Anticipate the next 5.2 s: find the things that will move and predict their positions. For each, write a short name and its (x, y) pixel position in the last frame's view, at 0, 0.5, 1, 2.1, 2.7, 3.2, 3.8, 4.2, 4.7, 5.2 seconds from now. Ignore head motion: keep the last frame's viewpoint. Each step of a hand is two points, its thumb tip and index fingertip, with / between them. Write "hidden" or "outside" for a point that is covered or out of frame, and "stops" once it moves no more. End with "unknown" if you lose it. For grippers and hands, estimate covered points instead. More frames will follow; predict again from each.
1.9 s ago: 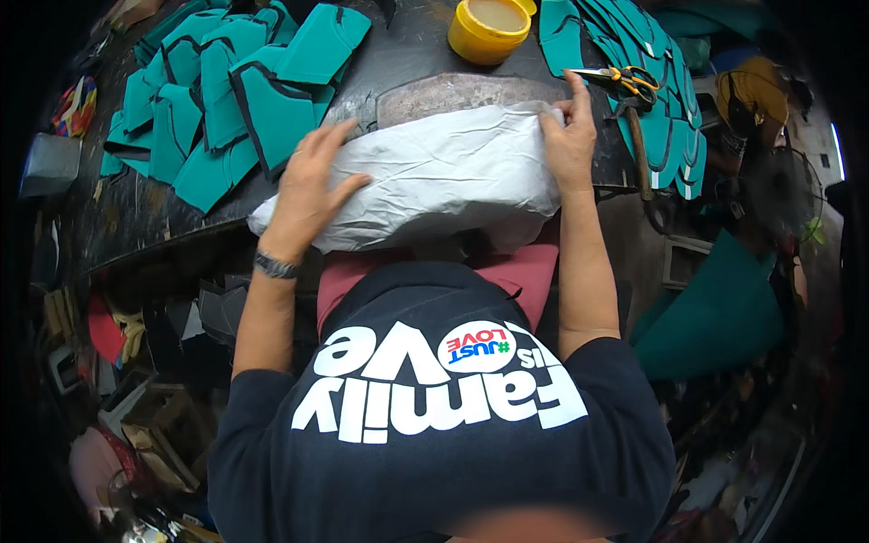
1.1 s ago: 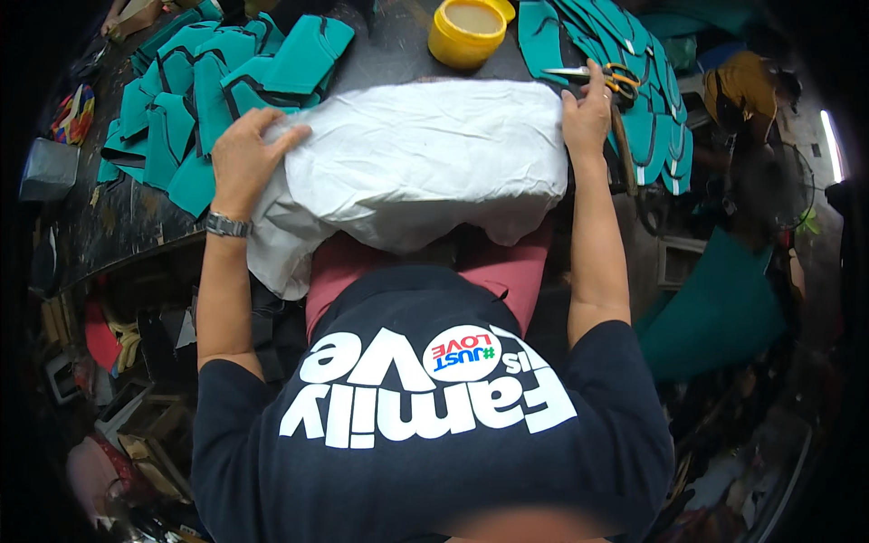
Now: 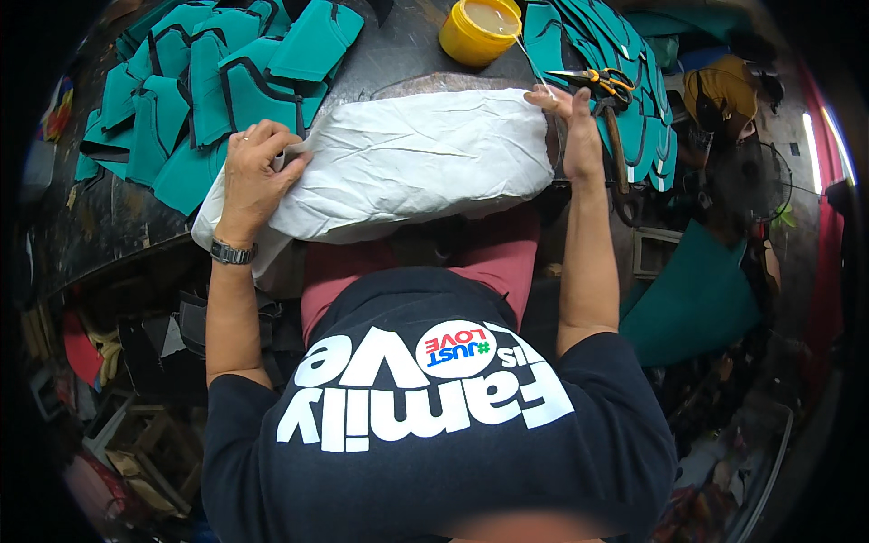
left hand: (305, 158)/(295, 145) (302, 153)/(295, 140) (304, 144)/(292, 134) (325, 132)/(313, 124) (320, 131)/(314, 119) (321, 123)/(309, 125) (322, 98)/(308, 115) (327, 98)/(312, 113) (341, 101)/(328, 104) (331, 93)/(318, 97)
right hand: (578, 90)/(528, 92) (507, 132)/(541, 97) (441, 152)/(474, 92) (552, 132)/(570, 90) (471, 142)/(488, 95) (415, 121)/(422, 77) (482, 6)/outside (537, 105)/(515, 111) (468, 162)/(509, 107) (377, 200)/(390, 124)

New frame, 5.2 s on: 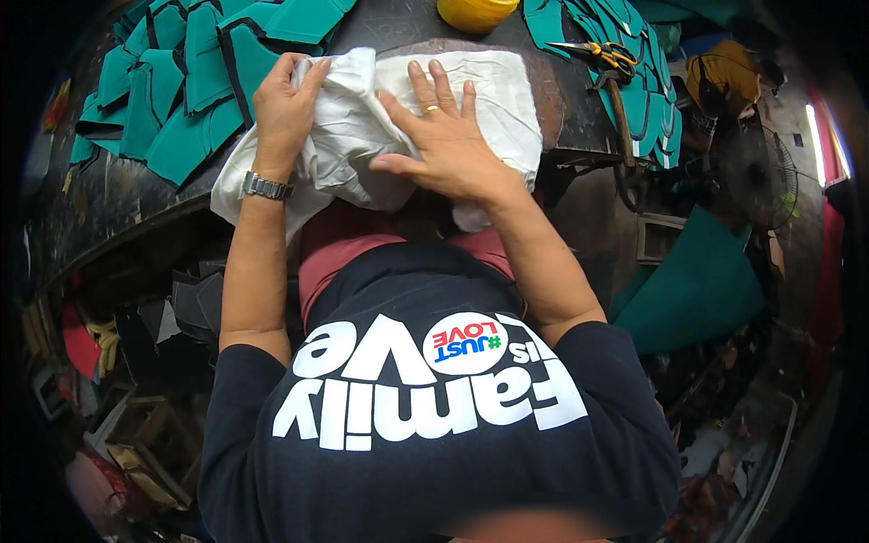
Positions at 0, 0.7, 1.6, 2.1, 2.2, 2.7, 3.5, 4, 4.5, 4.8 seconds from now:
white cloth sheet: (394, 136) (404, 123) (422, 116) (417, 110) (415, 111) (425, 117) (413, 120) (418, 122) (412, 114) (412, 113)
yellow glue tub: (477, 10) outside outside stops
left hand: (326, 60)/(314, 66) (329, 59)/(316, 66) (362, 78)/(346, 50) (364, 74)/(346, 47) (363, 75)/(346, 48) (362, 77)/(350, 49) (362, 68)/(351, 47) (357, 61)/(345, 42) (348, 60)/(333, 41) (337, 70)/(326, 61)
right hand: (374, 166)/(387, 90) (476, 7)/outside (538, 29)/outside outside outside (576, 25)/(516, 41) (440, 120)/(464, 59) (397, 116)/(395, 72) (526, 117)/(549, 89) (518, 129)/(541, 84)

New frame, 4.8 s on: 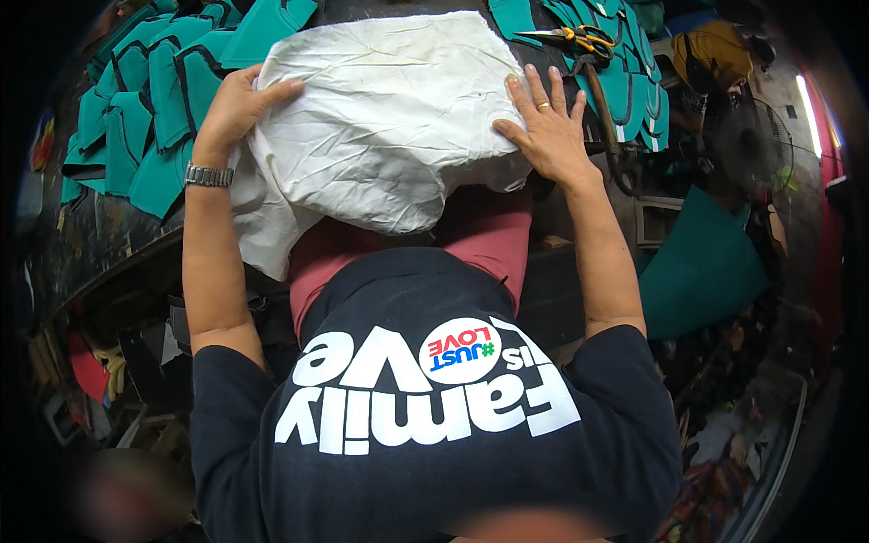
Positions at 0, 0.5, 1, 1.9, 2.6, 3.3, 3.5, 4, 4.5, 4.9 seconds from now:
white cloth sheet: (380, 122) (376, 122) (392, 112) (386, 106) (376, 114) (394, 111) (389, 111) (391, 115) (382, 115) (376, 120)
left hand: (300, 88)/(291, 79) (299, 85)/(289, 76) (287, 102)/(277, 92) (281, 96)/(275, 88) (285, 90)/(278, 82) (319, 74)/(303, 73) (319, 73)/(301, 75) (319, 74)/(305, 70) stops
right hand: (492, 126)/(513, 77) (485, 124)/(508, 80) (487, 143)/(511, 93) (477, 151)/(501, 87) (494, 124)/(507, 89) outside outside outside (473, 124)/(497, 70) (363, 164)/(381, 83)

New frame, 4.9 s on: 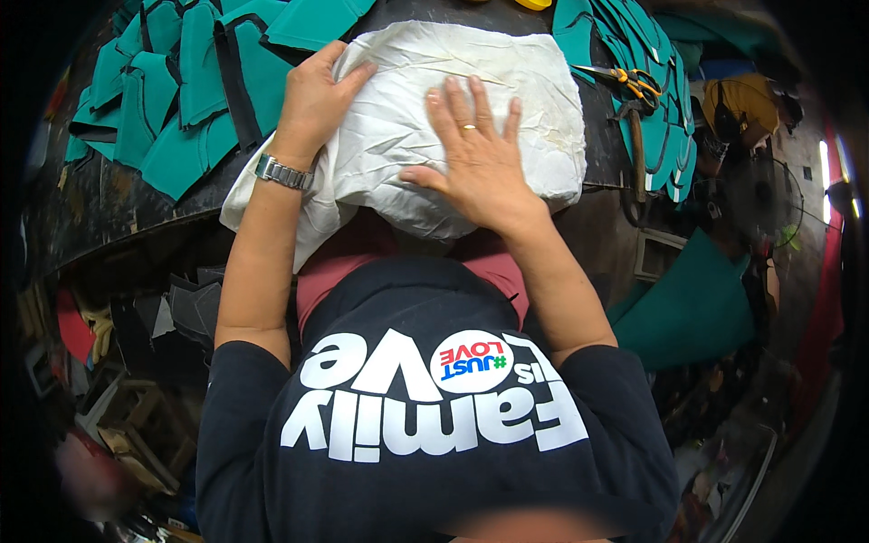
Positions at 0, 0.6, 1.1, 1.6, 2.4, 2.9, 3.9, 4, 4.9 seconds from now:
white cloth sheet: (424, 130) (439, 131) (434, 129) (426, 114) (431, 120) (421, 123) (440, 114) (441, 108) (429, 120)
left hand: (372, 67)/(358, 57) (375, 43)/(360, 33) (364, 37)/(348, 34) (340, 24)/(324, 24) (338, 23)/(320, 20) (339, 25)/(323, 19) (345, 7)/(327, 7) (346, 4)/(327, 4) (360, 31)/(338, 9)
right hand: (403, 175)/(436, 92) (491, 171)/(526, 118) (416, 182)/(418, 112) outside (540, 136)/(554, 106) (437, 155)/(474, 81) (573, 91)/(600, 49) (580, 76)/(606, 40) outside

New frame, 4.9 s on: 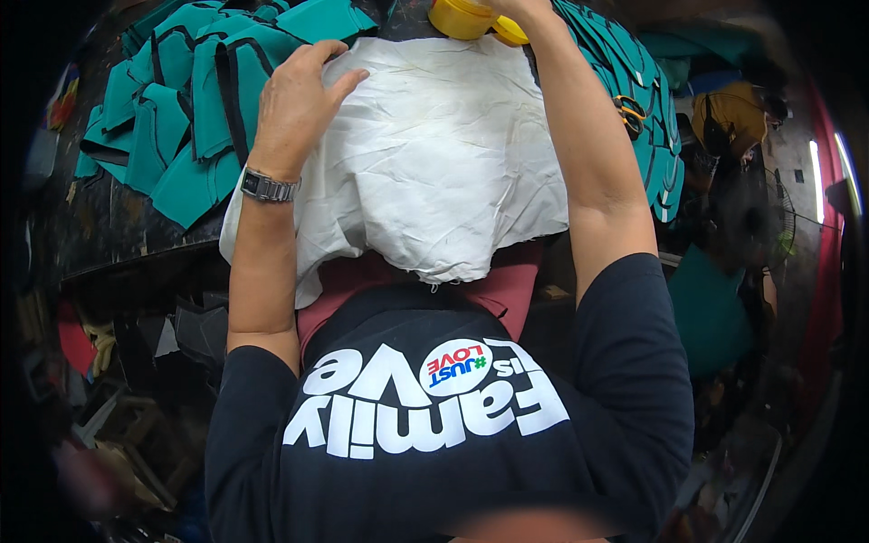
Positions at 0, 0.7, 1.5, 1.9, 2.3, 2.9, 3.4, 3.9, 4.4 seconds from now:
white cloth sheet: (421, 157) (429, 158) (418, 160) (412, 157) (405, 158) (400, 163) (413, 160) (421, 157) (410, 157)
wooden-handled hammer: (623, 171) (623, 171) (623, 171) (623, 171) (623, 171) (623, 171) (619, 160) (616, 151) (630, 141)
left hand: (356, 72)/(336, 49) (352, 80)/(344, 63) (471, 233)/(497, 227) (466, 247)/(485, 243) (462, 250)/(482, 243) (471, 250)/(479, 244) (474, 247)/(485, 237) (475, 245)/(487, 235) (480, 245)/(493, 233)
right hand: outside (552, 165)/(545, 143) (571, 157)/(547, 138) (521, 165)/(551, 129) (494, 196)/(501, 148) (493, 199)/(491, 158) (608, 111)/(623, 81) (617, 161)/(641, 121) (622, 172)/(654, 139)

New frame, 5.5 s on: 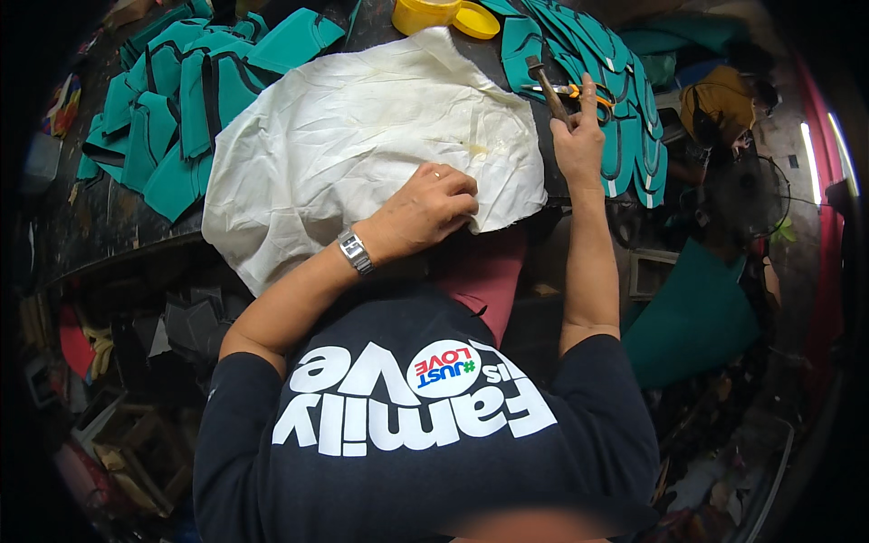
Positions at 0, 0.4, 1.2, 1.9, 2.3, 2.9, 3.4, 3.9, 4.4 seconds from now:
white cloth sheet: (377, 147) (376, 146) (415, 144) (395, 158) (377, 155) (379, 146) (367, 152) (362, 138) (363, 141)
wooden-handled hammer: (554, 103) (521, 105) (543, 84) (533, 72) (533, 83) stops
left hand: (463, 222)/(470, 213) (459, 206)/(471, 189) (510, 1)/outside (261, 172)/(245, 155) (255, 131)/(242, 120) (336, 173)/(329, 125) (343, 204)/(345, 151) (321, 165)/(313, 116) (301, 170)/(301, 117)
right hand: (550, 124)/(585, 75) (538, 139)/(570, 76) (548, 108)/(586, 59) (546, 89)/(569, 44) (479, 158)/(495, 117) (432, 153)/(447, 101) (390, 150)/(403, 90) (423, 110)/(410, 98) outside

